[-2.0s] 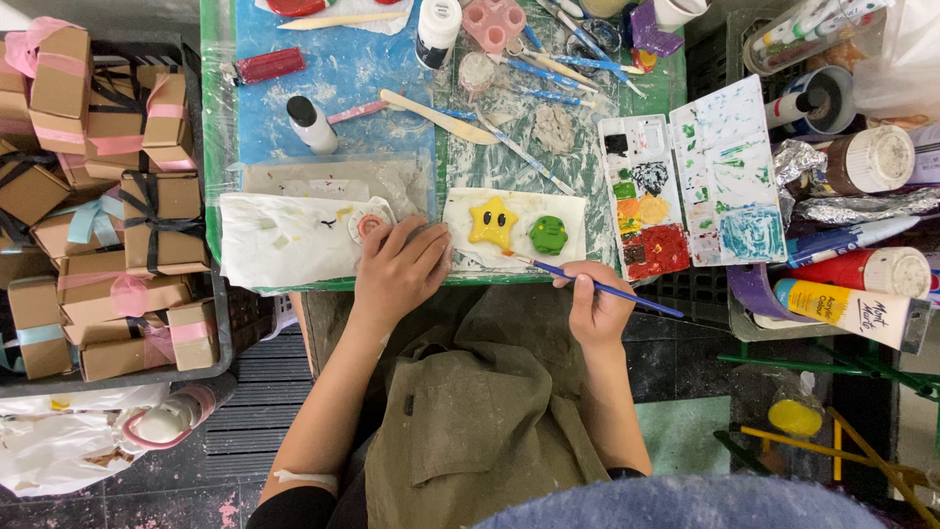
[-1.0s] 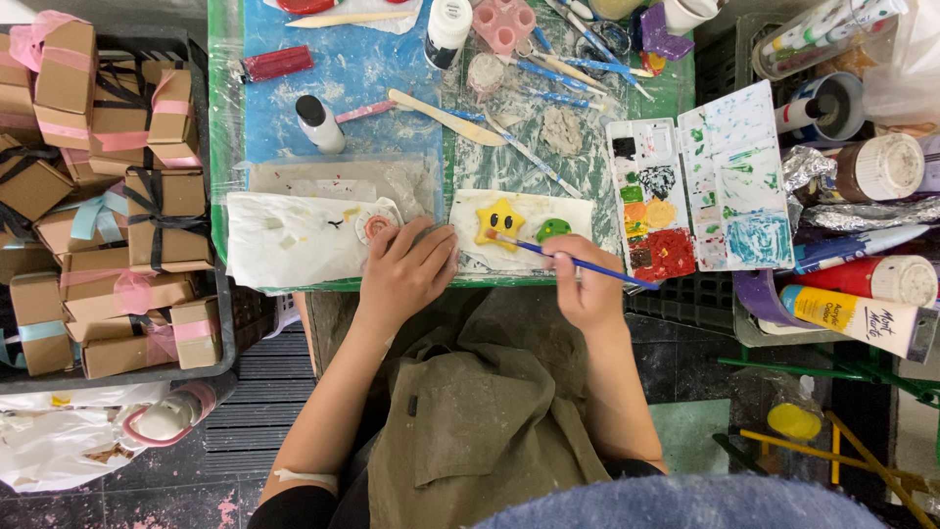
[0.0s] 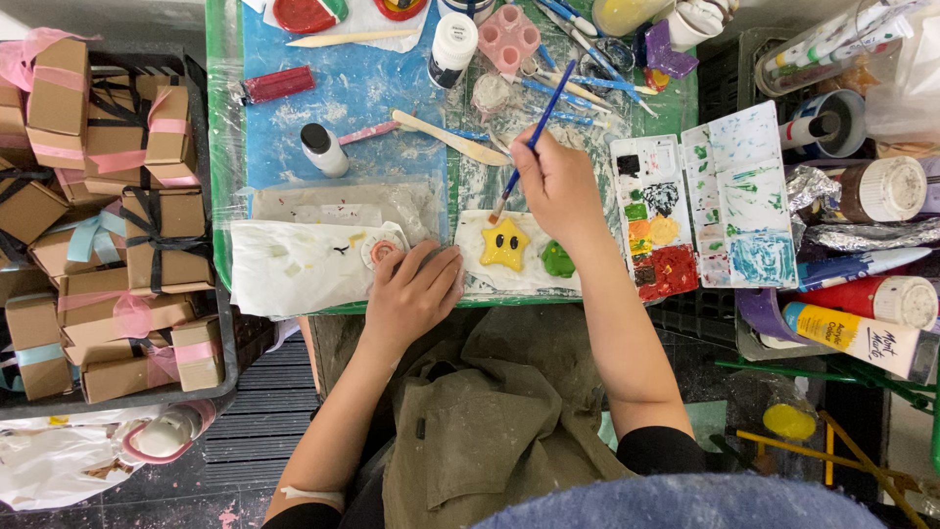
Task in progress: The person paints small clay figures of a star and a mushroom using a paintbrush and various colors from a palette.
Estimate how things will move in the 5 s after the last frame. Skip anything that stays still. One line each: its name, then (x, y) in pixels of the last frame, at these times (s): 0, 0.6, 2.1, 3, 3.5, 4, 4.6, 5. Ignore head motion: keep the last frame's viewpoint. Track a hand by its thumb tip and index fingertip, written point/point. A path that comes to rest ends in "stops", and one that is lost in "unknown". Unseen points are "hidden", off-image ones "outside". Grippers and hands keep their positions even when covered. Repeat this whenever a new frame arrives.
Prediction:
blue-handled paintbrush: (533, 140) (531, 144) (541, 151) (755, 148) (731, 139) (744, 138) (594, 187) (610, 182)
right hand: (515, 147)/(516, 151) (514, 155)/(511, 155) (519, 155)/(521, 166) (736, 134)/(725, 137) (709, 123)/(703, 134) (723, 122)/(716, 132) (579, 178)/(572, 187) (590, 174)/(582, 184)

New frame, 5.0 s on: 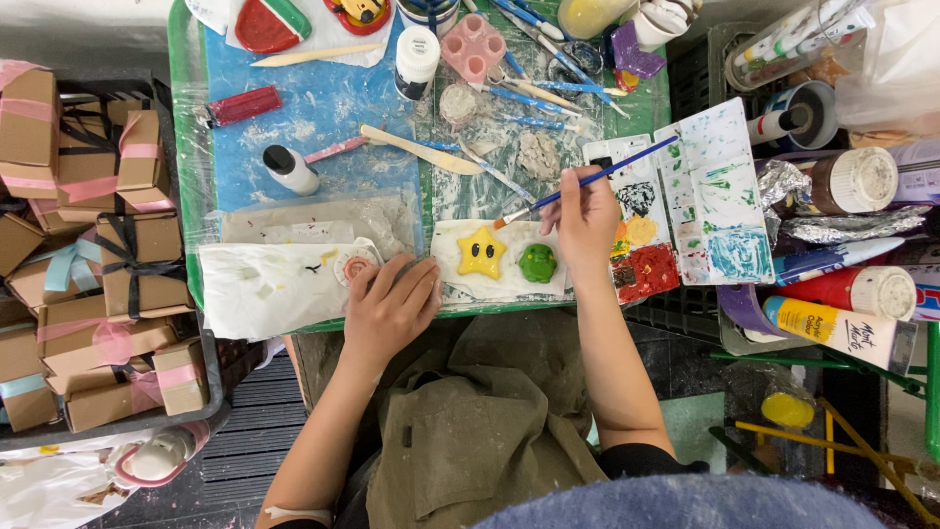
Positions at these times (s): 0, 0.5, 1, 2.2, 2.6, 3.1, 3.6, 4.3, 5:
blue-handled paintbrush: (586, 181) (587, 178) (584, 201) (581, 203) (582, 206) (559, 193) (546, 178) (564, 158) (532, 161)
right hand: (566, 174)/(558, 184) (570, 173)/(562, 183) (563, 189)/(559, 201) (561, 199)/(554, 208) (562, 201)/(556, 211) (529, 196)/(529, 205) (514, 186)/(518, 198) (536, 158)/(534, 172) (516, 166)/(511, 183)

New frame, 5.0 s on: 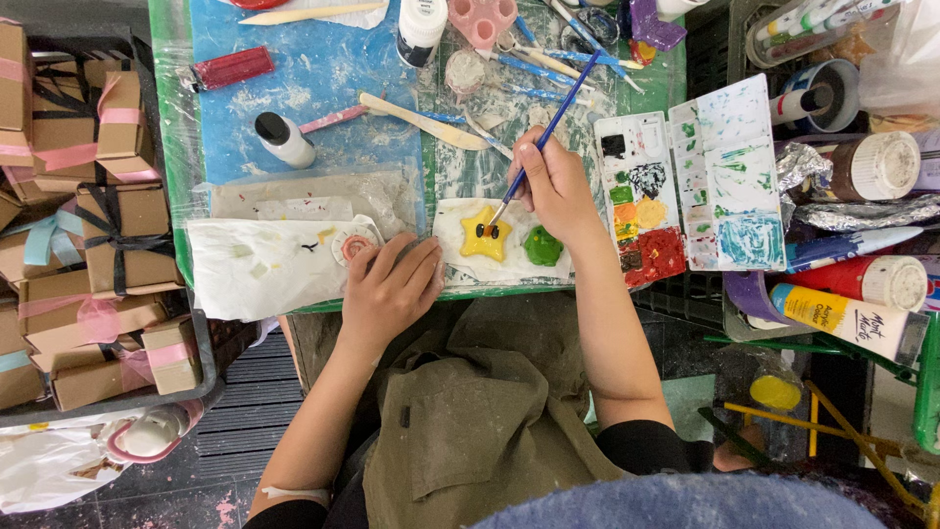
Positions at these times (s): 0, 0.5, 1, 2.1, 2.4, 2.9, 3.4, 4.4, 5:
blue-handled paintbrush: (542, 141) (576, 130) (570, 146) (540, 112) (512, 120) (565, 115) (591, 219) (599, 253) (617, 244)
right hand: (525, 146)/(518, 164) (556, 130)/(547, 142) (539, 145)/(542, 157) (508, 121)/(521, 139) (481, 133)/(493, 148) (534, 120)/(540, 132) (560, 210)/(554, 211) (569, 245)/(561, 248) (589, 233)/(579, 236)

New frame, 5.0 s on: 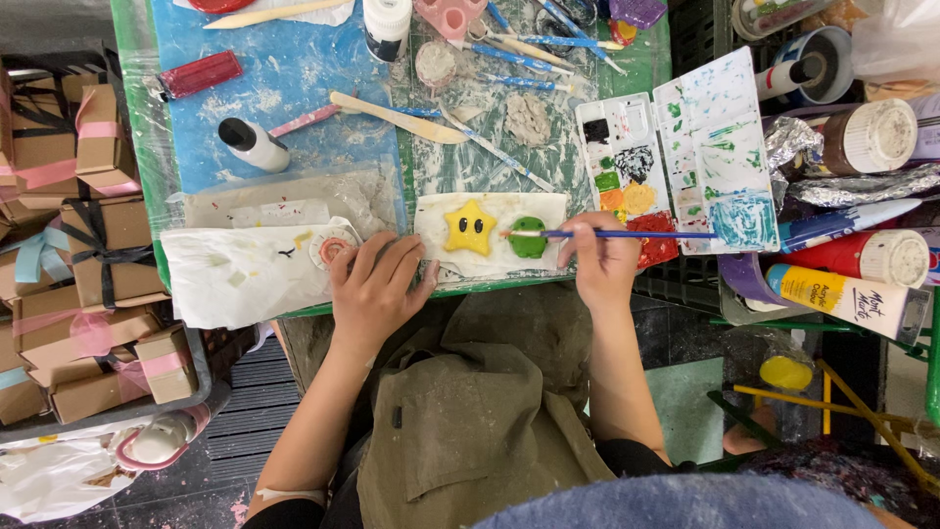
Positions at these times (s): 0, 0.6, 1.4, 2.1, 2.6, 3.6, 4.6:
blue-handled paintbrush: (608, 234) (576, 276) (568, 313) (526, 239) (446, 147) (519, 151) (591, 285)
left hand: (428, 258)/(414, 251) (427, 258)/(415, 252) (428, 260)/(416, 250) (425, 259)/(415, 250) (426, 261)/(414, 249) (425, 260)/(415, 249) (424, 271)/(418, 272)
right hand: (579, 224)/(569, 228) (549, 261)/(539, 259) (527, 287)/(527, 285) (515, 233)/(510, 235) (427, 168)/(446, 173) (473, 166)/(475, 167) (554, 270)/(552, 267)

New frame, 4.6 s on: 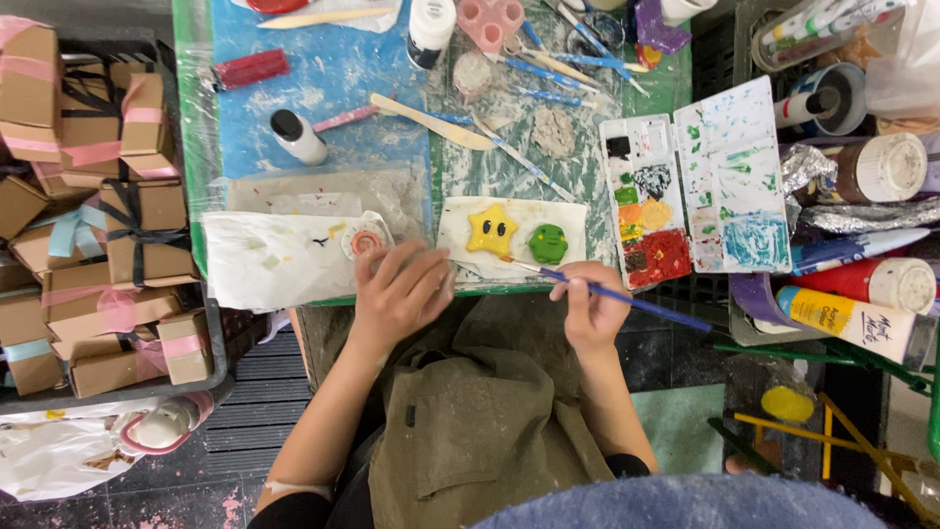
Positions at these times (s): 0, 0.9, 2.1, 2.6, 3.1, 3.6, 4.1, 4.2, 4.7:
blue-handled paintbrush: (605, 292) (426, 231) (724, 217) (707, 182) (672, 171) (646, 211) (562, 285) (559, 290) (558, 302)
left hand: (445, 268)/(440, 268) (324, 265)/(283, 217) (480, 265)/(470, 207) (507, 280)/(483, 198) (505, 278)/(483, 201) (504, 271)/(475, 197) stops
right hand: (570, 277)/(568, 273) (382, 238)/(387, 238) (700, 198)/(705, 198) (675, 163)/(678, 157) (646, 158)/(646, 154) (653, 199)/(633, 206) (532, 263)/(534, 256) (528, 265)/(532, 256) (527, 276)/(529, 270)

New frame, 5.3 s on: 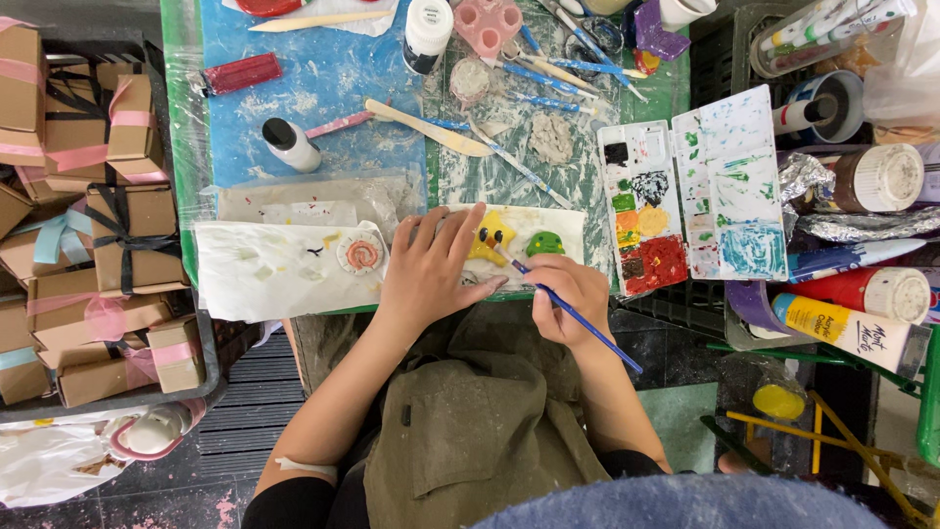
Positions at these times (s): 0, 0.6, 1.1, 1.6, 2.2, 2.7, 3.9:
blue-handled paintbrush: (564, 306) (569, 289) (615, 285) (617, 258) (676, 196) (676, 196) (567, 308)
left hand: (502, 276)/(474, 201) (504, 275)/(475, 203) (501, 275)/(473, 203) (495, 289)/(455, 214) (477, 265)/(445, 221) stops
right hand: (535, 281)/(530, 272) (543, 267)/(539, 259) (592, 273)/(582, 269) (628, 250)/(608, 252) (654, 177)/(658, 170) (655, 176)/(656, 170) (539, 279)/(540, 272)

